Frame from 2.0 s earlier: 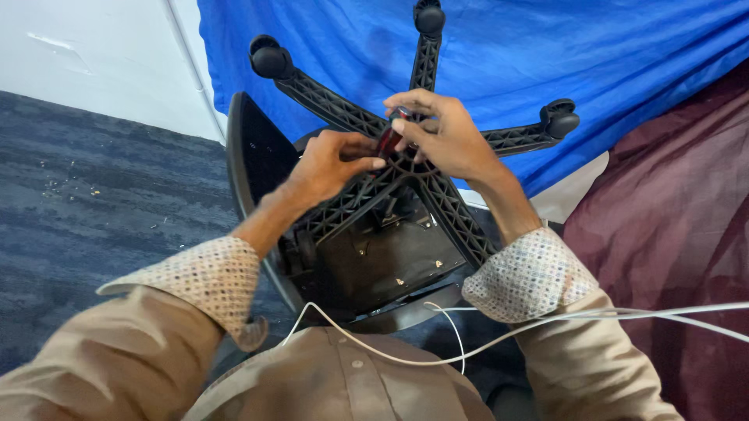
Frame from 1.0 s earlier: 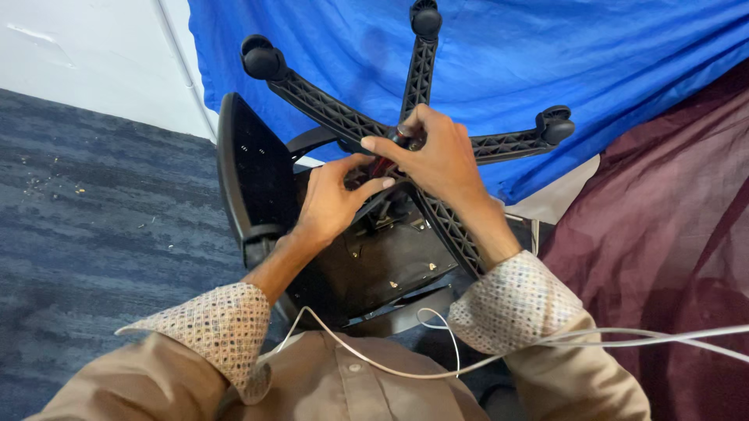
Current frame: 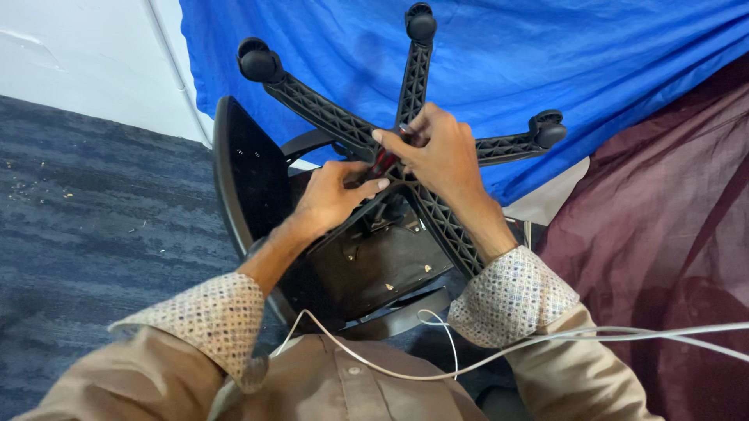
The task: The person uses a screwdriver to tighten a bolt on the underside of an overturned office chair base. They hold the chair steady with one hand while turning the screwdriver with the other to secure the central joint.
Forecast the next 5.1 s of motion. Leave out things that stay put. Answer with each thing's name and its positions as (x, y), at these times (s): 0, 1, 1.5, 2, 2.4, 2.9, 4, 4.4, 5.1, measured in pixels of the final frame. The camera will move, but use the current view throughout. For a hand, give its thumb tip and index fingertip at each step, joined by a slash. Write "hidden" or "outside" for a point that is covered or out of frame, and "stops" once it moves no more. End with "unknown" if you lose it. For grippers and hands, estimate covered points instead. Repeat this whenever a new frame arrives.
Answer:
red and black screwdriver: (390, 152) (370, 148) (382, 155) (379, 154) (387, 151) (386, 148) (380, 143) stops
left hand: (379, 188)/(372, 179) (372, 182)/(371, 165) (377, 193)/(374, 176) (374, 188)/(366, 168) (372, 180)/(368, 167) (374, 180)/(373, 164) (372, 172)/(373, 164) (371, 173)/(369, 162) (375, 176)/(367, 161)
right hand: (383, 137)/(414, 141) (378, 142)/(390, 126) (371, 145)/(389, 131) (376, 151)/(382, 129) (385, 145)/(383, 119) (379, 138)/(379, 116) (375, 144)/(381, 112) (373, 139)/(380, 109) (371, 144)/(389, 119)

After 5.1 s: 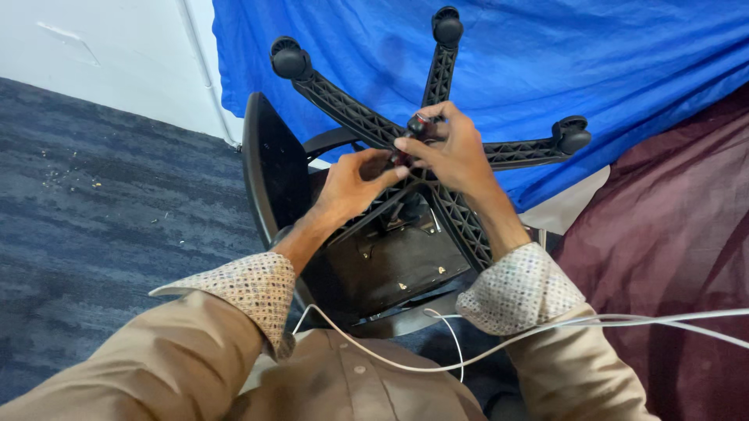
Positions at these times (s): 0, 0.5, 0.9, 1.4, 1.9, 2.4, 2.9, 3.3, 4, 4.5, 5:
red and black screwdriver: (406, 143) (410, 141) (419, 146) (415, 144) (414, 143) (412, 142) (404, 140) (412, 134) (431, 133) (408, 144) (398, 142)
left hand: (401, 173)/(393, 159) (400, 169)/(397, 154) (397, 170)/(392, 160) (401, 173)/(395, 163) (400, 174)/(394, 159) (397, 170)/(390, 160) (396, 172)/(388, 162) (387, 154)/(387, 159) (378, 203)/(370, 172) (400, 189)/(392, 168) (400, 177)/(391, 163)
right hand: (401, 142)/(418, 119) (406, 137)/(412, 117) (410, 134)/(414, 115) (398, 137)/(409, 122) (393, 138)/(415, 123) (392, 141)/(422, 138) (394, 137)/(422, 137) (409, 125)/(415, 102) (430, 113)/(442, 88) (397, 135)/(420, 125) (396, 138)/(410, 110)

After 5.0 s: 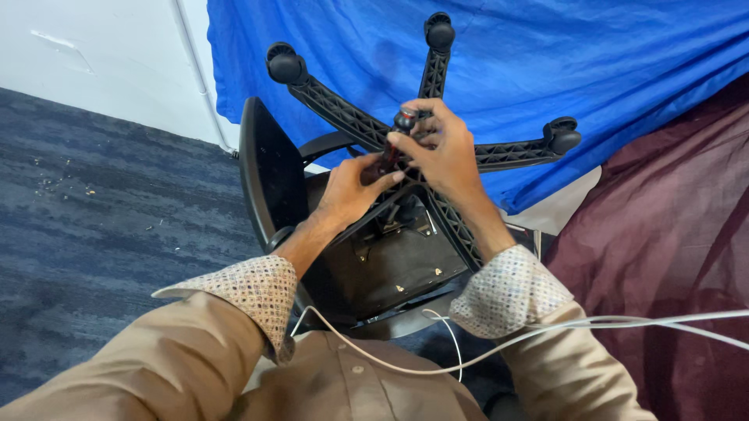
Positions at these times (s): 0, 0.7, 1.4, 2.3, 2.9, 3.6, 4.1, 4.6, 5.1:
red and black screwdriver: (394, 143) (403, 141) (407, 144) (403, 141) (402, 142) (414, 144) (405, 143) stops
right hand: (393, 139)/(406, 111) (394, 133)/(422, 120) (397, 133)/(404, 113) (390, 131)/(423, 120) (388, 132)/(421, 123) (394, 135)/(430, 127) (388, 131)/(424, 127) (382, 133)/(417, 127) (389, 131)/(422, 119)

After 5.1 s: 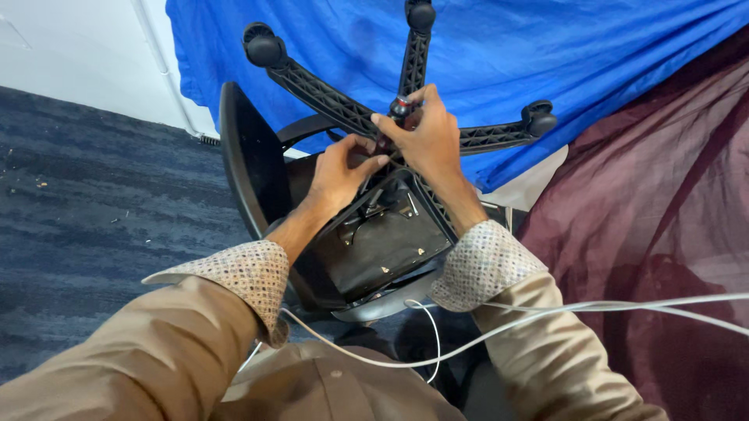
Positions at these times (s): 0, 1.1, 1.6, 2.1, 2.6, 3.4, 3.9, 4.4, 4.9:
right hand: (378, 120)/(410, 108) (376, 122)/(403, 120) (378, 120)/(409, 121) (384, 123)/(405, 112) (383, 127)/(400, 108) (380, 118)/(399, 104) (375, 115)/(409, 112) (387, 120)/(391, 97) (385, 124)/(391, 103)

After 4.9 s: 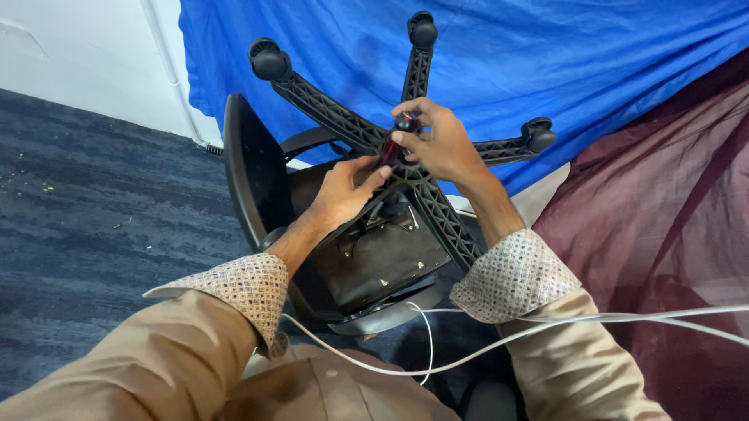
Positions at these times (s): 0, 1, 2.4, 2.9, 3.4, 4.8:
right hand: (389, 134)/(395, 114) (395, 129)/(400, 114) (386, 131)/(413, 116) (384, 131)/(408, 122) (382, 135)/(409, 128) (385, 131)/(394, 112)

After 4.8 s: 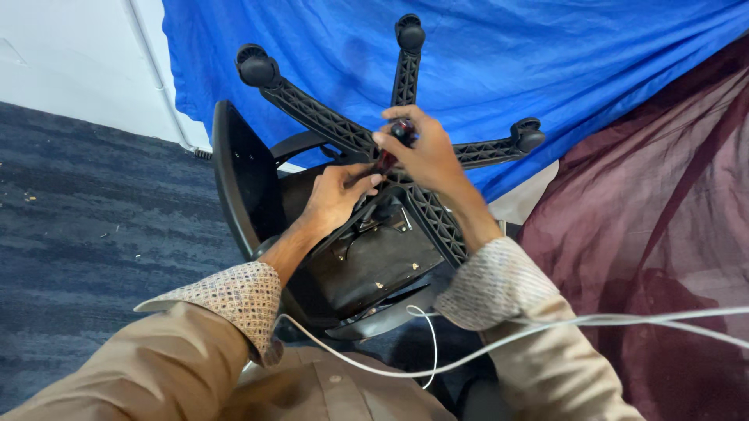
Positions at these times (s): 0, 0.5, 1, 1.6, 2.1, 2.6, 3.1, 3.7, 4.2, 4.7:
left hand: (377, 180)/(376, 169) (388, 181)/(381, 164) (393, 182)/(383, 165) (394, 177)/(387, 159) (384, 180)/(376, 167) (390, 175)/(382, 159) (378, 167)/(377, 158) stops
right hand: (376, 136)/(385, 117) (372, 138)/(402, 142) (384, 139)/(406, 137) (400, 149)/(390, 131) (383, 141)/(421, 151) (366, 139)/(401, 144) (376, 145)/(384, 130) (375, 139)/(392, 124) (372, 143)/(379, 121) (380, 146)/(381, 120)

